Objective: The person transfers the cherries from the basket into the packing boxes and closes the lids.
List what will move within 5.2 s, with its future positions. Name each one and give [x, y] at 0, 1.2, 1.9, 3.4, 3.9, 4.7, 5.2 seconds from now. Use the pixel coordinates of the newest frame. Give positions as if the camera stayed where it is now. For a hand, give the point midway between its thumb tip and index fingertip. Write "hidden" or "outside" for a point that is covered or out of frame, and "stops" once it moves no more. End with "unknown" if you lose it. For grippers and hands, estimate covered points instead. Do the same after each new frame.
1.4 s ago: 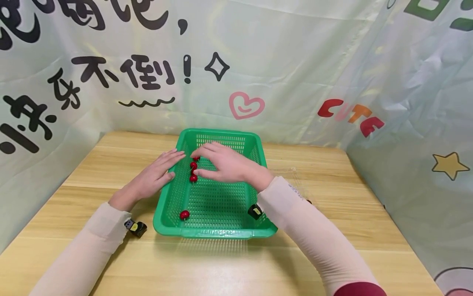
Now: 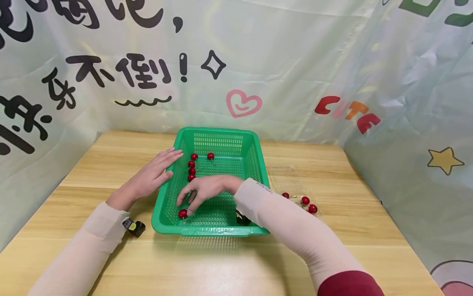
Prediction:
red cherry: [183, 214] [185, 202] [191, 180] [239, 142] [266, 144] [298, 165] [301, 176]
right hand: [185, 211] [189, 207] [192, 184] [239, 145] [267, 148] [298, 168] [303, 179]

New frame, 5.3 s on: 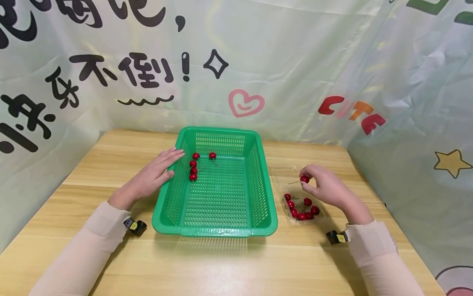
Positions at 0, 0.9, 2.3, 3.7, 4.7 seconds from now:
red cherry: [305, 179] [306, 190] [306, 197] stops
right hand: [306, 182] [309, 192] [309, 196] [279, 163] [216, 145]

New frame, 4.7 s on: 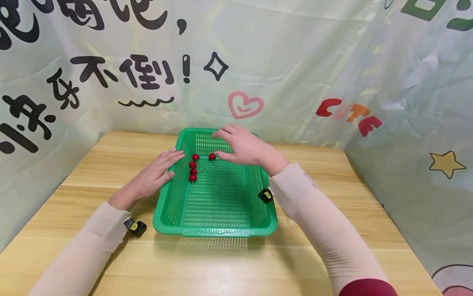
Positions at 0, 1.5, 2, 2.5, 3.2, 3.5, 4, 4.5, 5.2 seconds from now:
red cherry: [193, 178] [193, 178] [191, 179] [193, 179] [201, 171] [202, 164] [209, 147] [220, 142] [248, 138]
right hand: [217, 145] [196, 174] [193, 181] [195, 181] [203, 175] [203, 167] [210, 151] [221, 145] [251, 141]

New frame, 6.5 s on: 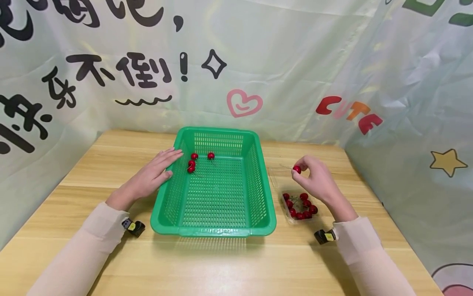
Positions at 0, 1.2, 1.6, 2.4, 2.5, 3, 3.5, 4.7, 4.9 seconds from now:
red cherry: [297, 169] [300, 192] stops
right hand: [299, 171] [303, 195] [304, 195] [306, 188] [305, 185] [289, 169] [265, 154] [206, 135] [201, 138]

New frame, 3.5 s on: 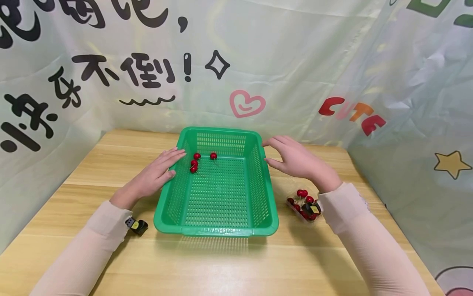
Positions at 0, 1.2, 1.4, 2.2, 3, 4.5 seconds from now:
red cherry: [194, 163] [194, 163] [194, 163] [194, 163] [194, 167] [200, 149]
right hand: [267, 154] [208, 135] [204, 138] [195, 162] [195, 175] [199, 152]

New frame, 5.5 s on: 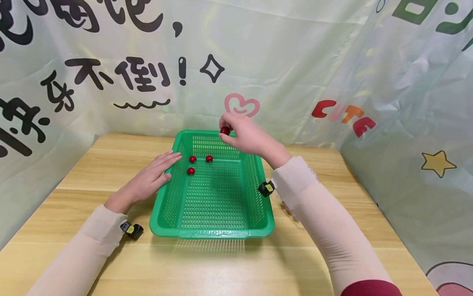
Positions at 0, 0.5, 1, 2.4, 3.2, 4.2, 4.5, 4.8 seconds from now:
red cherry: [225, 131] [247, 130] [272, 139] [296, 179] [294, 191] [291, 196] stops
right hand: [224, 133] [247, 132] [273, 141] [296, 180] [294, 194] [293, 188] [289, 178] [278, 169]

